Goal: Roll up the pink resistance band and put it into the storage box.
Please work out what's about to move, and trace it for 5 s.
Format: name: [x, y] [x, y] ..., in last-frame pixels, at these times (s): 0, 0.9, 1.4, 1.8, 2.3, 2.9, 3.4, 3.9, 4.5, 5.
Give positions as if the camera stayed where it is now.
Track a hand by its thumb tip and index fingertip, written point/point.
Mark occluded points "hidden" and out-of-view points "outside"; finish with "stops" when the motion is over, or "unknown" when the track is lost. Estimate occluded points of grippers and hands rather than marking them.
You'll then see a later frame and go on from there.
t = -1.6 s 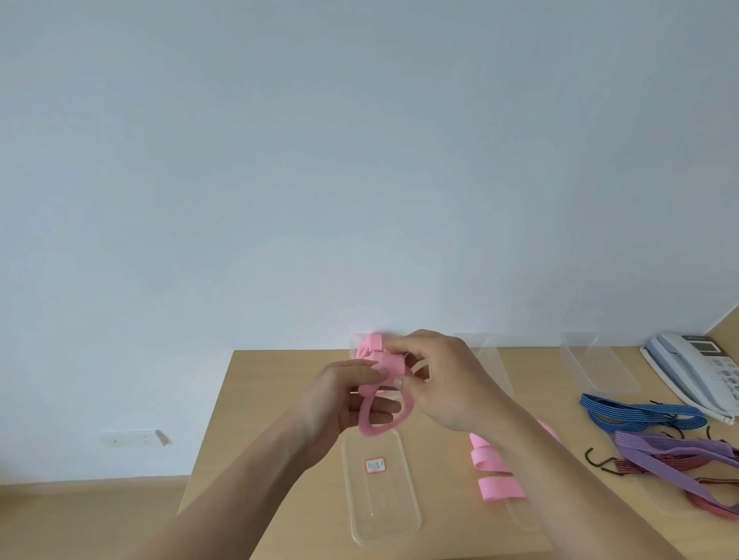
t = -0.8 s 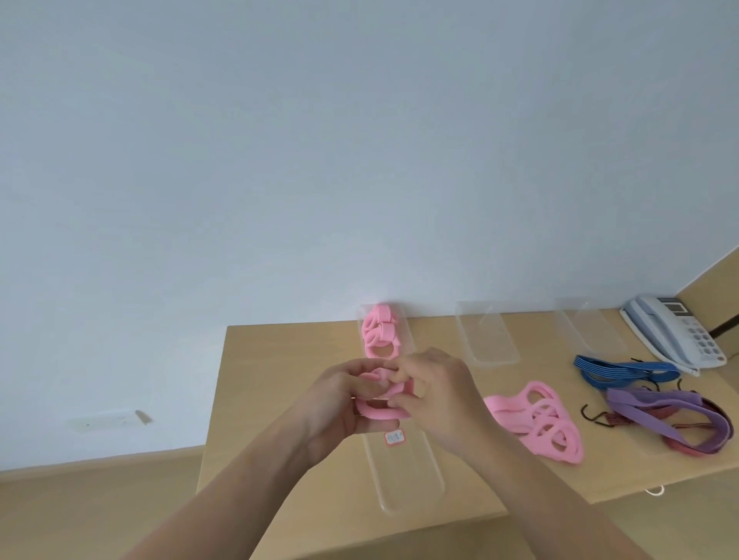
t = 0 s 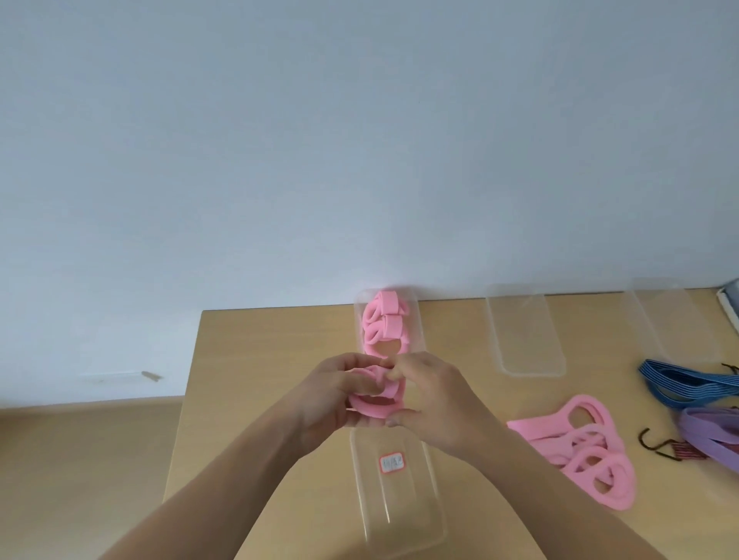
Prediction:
pink resistance band: [376, 390] [384, 346] [386, 343] [384, 351] [377, 361] [385, 360] stops
pink resistance band: [596, 476] [596, 476] [596, 476] [596, 476] [596, 476] [596, 476] [596, 476] [589, 490] [654, 494] outside
left hand: [380, 391]/[389, 371] [380, 344]/[371, 337] [388, 339]/[390, 334] [360, 341]/[358, 340] [355, 361]/[356, 351] [378, 406]/[378, 379] [471, 518]/[477, 481] [577, 531]/[564, 485] [640, 520]/[608, 454] outside
right hand: [387, 418]/[388, 383] [402, 361]/[395, 340] [400, 350]/[393, 327] [402, 365]/[392, 343] [396, 374]/[390, 368] [419, 422]/[414, 395] outside/[595, 529] [628, 488]/[638, 485] [724, 481]/outside outside

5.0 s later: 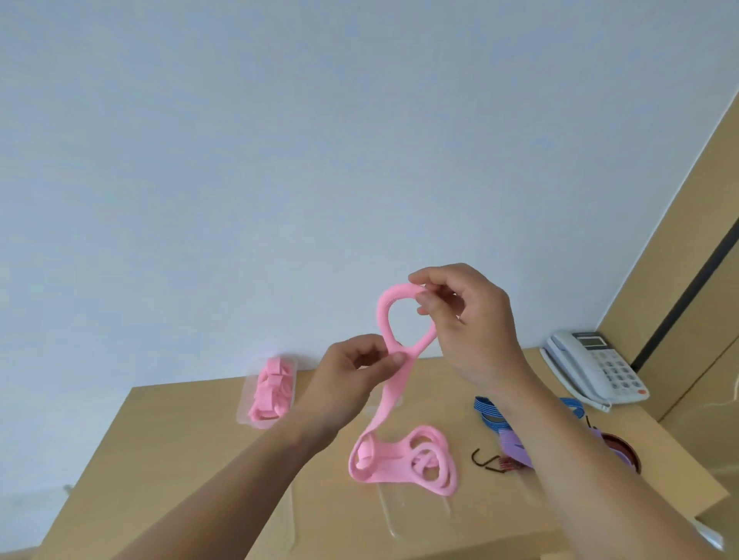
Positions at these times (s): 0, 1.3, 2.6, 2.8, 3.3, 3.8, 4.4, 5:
pink resistance band: [395, 375] [346, 394] [336, 398] [338, 404] [331, 405] [328, 409] [331, 408] [330, 400]
left hand: [398, 355]/[403, 365] [337, 350]/[357, 342] [331, 379]/[343, 356] [337, 372]/[345, 359] [340, 370]/[327, 339] [338, 371]/[346, 391] [341, 364]/[351, 378] [327, 372]/[340, 378]
right hand: [425, 294]/[412, 281] [357, 342]/[350, 333] [352, 370]/[335, 366] [354, 362]/[336, 355] [353, 368]/[340, 366] [358, 364]/[353, 361] [356, 366]/[349, 368] [348, 369]/[353, 345]

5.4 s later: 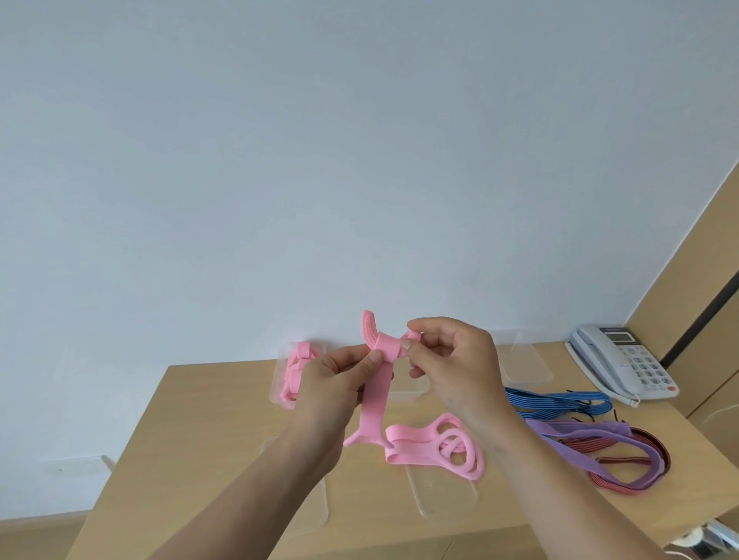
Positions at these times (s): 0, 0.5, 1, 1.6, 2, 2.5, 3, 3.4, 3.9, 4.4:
left hand: [375, 355]/[388, 360] [376, 359]/[387, 359] [383, 361]/[397, 361] [359, 340]/[383, 356] [381, 366]/[399, 362] [383, 378]/[392, 350] [392, 369]/[398, 382] [384, 373]/[397, 384] [382, 357]/[398, 372] [385, 384]/[400, 372]
right hand: [405, 343]/[407, 328] [410, 341]/[407, 329] [394, 359]/[388, 358] [395, 357]/[390, 350] [401, 368]/[377, 358] [389, 367]/[376, 352] [408, 364]/[400, 362] [402, 365]/[397, 358] [396, 371]/[384, 365] [398, 375]/[386, 372]

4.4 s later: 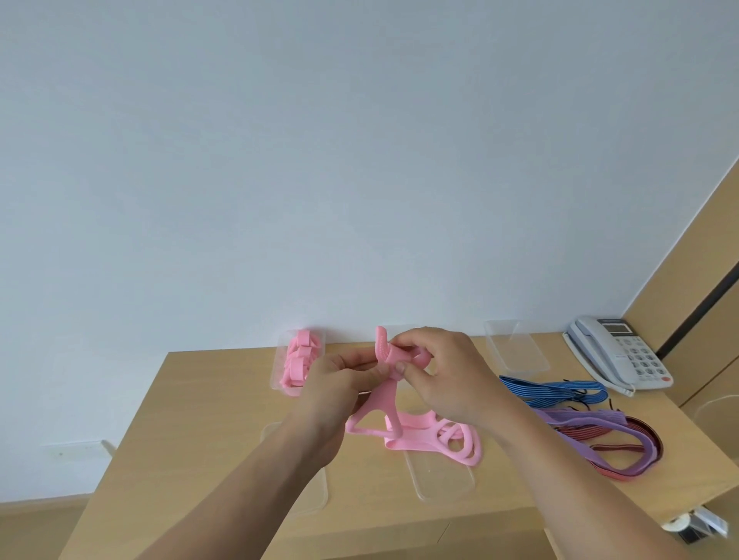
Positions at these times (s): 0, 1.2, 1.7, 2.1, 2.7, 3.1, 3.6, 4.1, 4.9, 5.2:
pink resistance band: [388, 375] [388, 387] [384, 397] [370, 401] [320, 420] [335, 413] [393, 357] [390, 339] stops
left hand: [387, 370]/[403, 358] [382, 384]/[404, 364] [370, 412]/[396, 391] [363, 402]/[385, 391] [323, 396]/[343, 406] [336, 389]/[352, 403] [379, 347]/[388, 364] [379, 368]/[379, 369] stops
right hand: [401, 361]/[389, 358] [404, 359]/[393, 360] [392, 388]/[374, 358] [387, 392]/[363, 371] [344, 419]/[334, 423] [342, 435]/[352, 423] [403, 370]/[401, 346] [400, 337]/[395, 340] [398, 352]/[388, 339] [398, 342]/[394, 337]

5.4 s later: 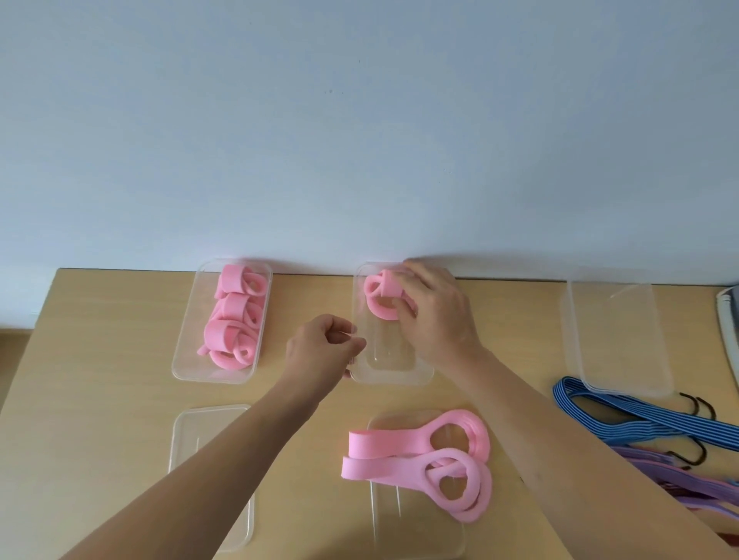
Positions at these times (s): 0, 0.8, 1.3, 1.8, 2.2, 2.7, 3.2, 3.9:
pink resistance band: [386, 293] [396, 310] [396, 310] [396, 310] [396, 310] [396, 310] [396, 310] hidden
light pink resistance band: [416, 472] [424, 484] outside outside outside outside outside outside
left hand: [357, 342]/[353, 334] [363, 484]/[377, 460] outside/[407, 496] outside unknown
right hand: [402, 296]/[397, 279] [476, 499]/[482, 483] outside/[409, 555] unknown

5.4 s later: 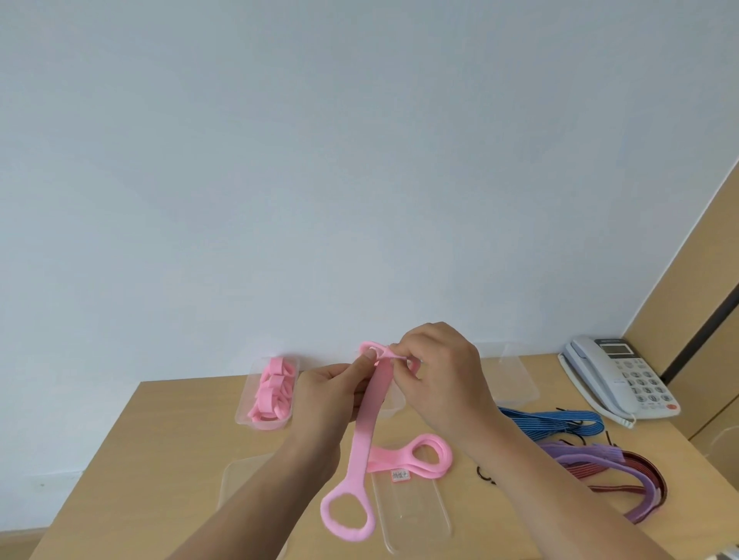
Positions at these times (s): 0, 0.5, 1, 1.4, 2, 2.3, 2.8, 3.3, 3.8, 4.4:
light pink resistance band: [368, 416] [371, 404] [367, 390] [367, 397] [370, 397] [372, 395] [373, 397] [374, 402] [372, 400] [378, 399]
left hand: [375, 348]/[385, 374] [377, 357]/[386, 363] [365, 360]/[376, 358] [364, 364]/[375, 361] [372, 364]/[378, 360] [378, 363]/[385, 359] [379, 362]/[384, 359] [381, 365]/[392, 366] [383, 373]/[385, 360] [379, 379]/[391, 372]
right hand: [403, 361]/[398, 360] [389, 355]/[386, 364] [387, 354]/[389, 331] [394, 351]/[401, 339] [405, 353]/[395, 344] [398, 353]/[393, 338] [401, 351]/[394, 338] [389, 360]/[380, 356] [388, 352]/[382, 350] [398, 360]/[385, 349]

